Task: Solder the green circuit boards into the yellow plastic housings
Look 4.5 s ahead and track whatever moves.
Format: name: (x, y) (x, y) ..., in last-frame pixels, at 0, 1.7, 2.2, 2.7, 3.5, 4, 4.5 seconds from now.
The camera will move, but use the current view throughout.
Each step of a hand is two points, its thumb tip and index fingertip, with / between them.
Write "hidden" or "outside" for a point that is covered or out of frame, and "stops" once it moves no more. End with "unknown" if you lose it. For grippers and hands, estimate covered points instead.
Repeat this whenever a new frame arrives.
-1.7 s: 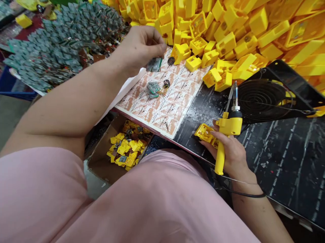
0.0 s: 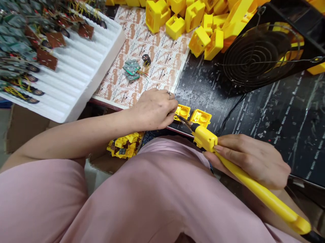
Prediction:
yellow soldering gun: (229, 161) hidden (235, 154) (228, 156) hidden hidden (254, 130)
left hand: (172, 111)/(168, 112) (171, 107)/(172, 109) (174, 106)/(173, 107) stops

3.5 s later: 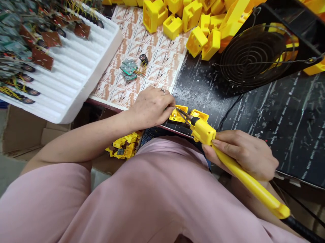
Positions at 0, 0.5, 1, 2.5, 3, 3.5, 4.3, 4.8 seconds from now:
yellow soldering gun: hidden hidden (250, 130) (235, 108) (224, 110) (228, 111) (212, 111) (217, 99)
yellow plastic housing: (199, 117) (199, 117) (199, 117) (199, 115) (194, 120) (198, 119) (193, 124) (201, 119)
yellow plastic housing: hidden hidden hidden (176, 109) (175, 104) (179, 111) (183, 113) (183, 113)
yellow plastic housing: hidden hidden hidden hidden (153, 98) (146, 89) (150, 96) (159, 111)
left hand: (171, 106)/(169, 107) (171, 104)/(169, 106) (171, 105)/(170, 106) (170, 105)/(183, 94) (163, 105)/(169, 93) (180, 118)/(181, 97) (147, 103)/(160, 91) (137, 71)/(138, 65)

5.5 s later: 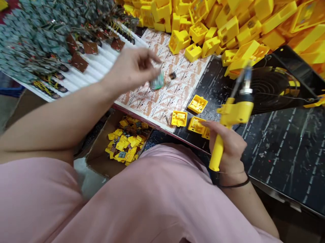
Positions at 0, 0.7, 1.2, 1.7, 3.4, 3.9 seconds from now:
yellow soldering gun: (232, 117) (215, 117) (269, 146) hidden (239, 164) (220, 162)
green circuit board with wires: (157, 82) (167, 91) stops
left hand: (159, 75)/(160, 68) (160, 109)/(162, 109) (168, 115)/(172, 116) (161, 108)/(164, 109) (175, 116)/(174, 115) (174, 116)/(172, 115)
right hand: (205, 129)/(203, 122) (189, 128)/(193, 126) (299, 162)/(292, 137) unknown

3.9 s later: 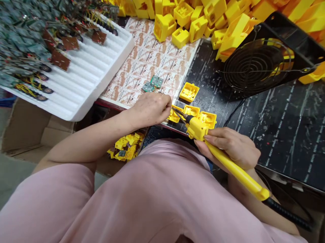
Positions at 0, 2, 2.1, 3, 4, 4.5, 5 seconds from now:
yellow soldering gun: (213, 147) hidden (225, 154) hidden (201, 85) (192, 87) (264, 114)
yellow plastic housing: (189, 92) (189, 92) (189, 92) (189, 92) (189, 94) (181, 100) (180, 102)
left hand: (166, 107)/(165, 107) (162, 112)/(163, 114) (163, 112)/(162, 114) (162, 112)/(159, 114) unknown

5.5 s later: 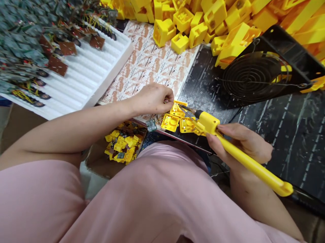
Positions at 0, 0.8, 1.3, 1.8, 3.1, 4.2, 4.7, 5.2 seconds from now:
yellow soldering gun: (226, 142) (236, 142) (234, 145) (241, 142) hidden (199, 112) (240, 139) (238, 159)
yellow plastic housing: (187, 126) (187, 126) (187, 126) (187, 126) (187, 126) (177, 124) (173, 121) (173, 121)
green circuit board with wires: (151, 125) (151, 125) (151, 125) (151, 125) (151, 125) (151, 125) (156, 121) (161, 116)
left hand: (168, 104)/(170, 105) (169, 103)/(169, 104) (170, 106)/(171, 110) (169, 105)/(169, 107) (169, 106)/(169, 104) (155, 95)/(156, 94) (167, 114)/(167, 118) (164, 116)/(161, 118)
right hand: (206, 135)/(213, 129) (214, 132)/(227, 121) (213, 136)/(223, 125) (217, 136)/(234, 120) unknown

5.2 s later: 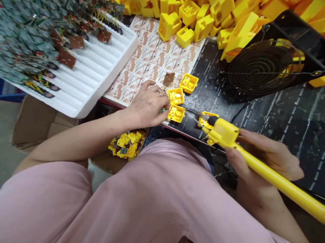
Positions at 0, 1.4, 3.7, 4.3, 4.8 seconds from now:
yellow soldering gun: (244, 150) (236, 150) (238, 118) (232, 114) (236, 114)
yellow plastic housing: hidden hidden hidden (198, 27) (171, 84)
left hand: (168, 109)/(165, 111) (167, 111)/(164, 114) (143, 127)/(144, 119) (204, 34)/(200, 16) (173, 86)/(175, 70)
right hand: (216, 144)/(239, 128) (213, 143)/(222, 131) (208, 130)/(215, 122) (208, 120)/(211, 114) (204, 125)/(213, 113)

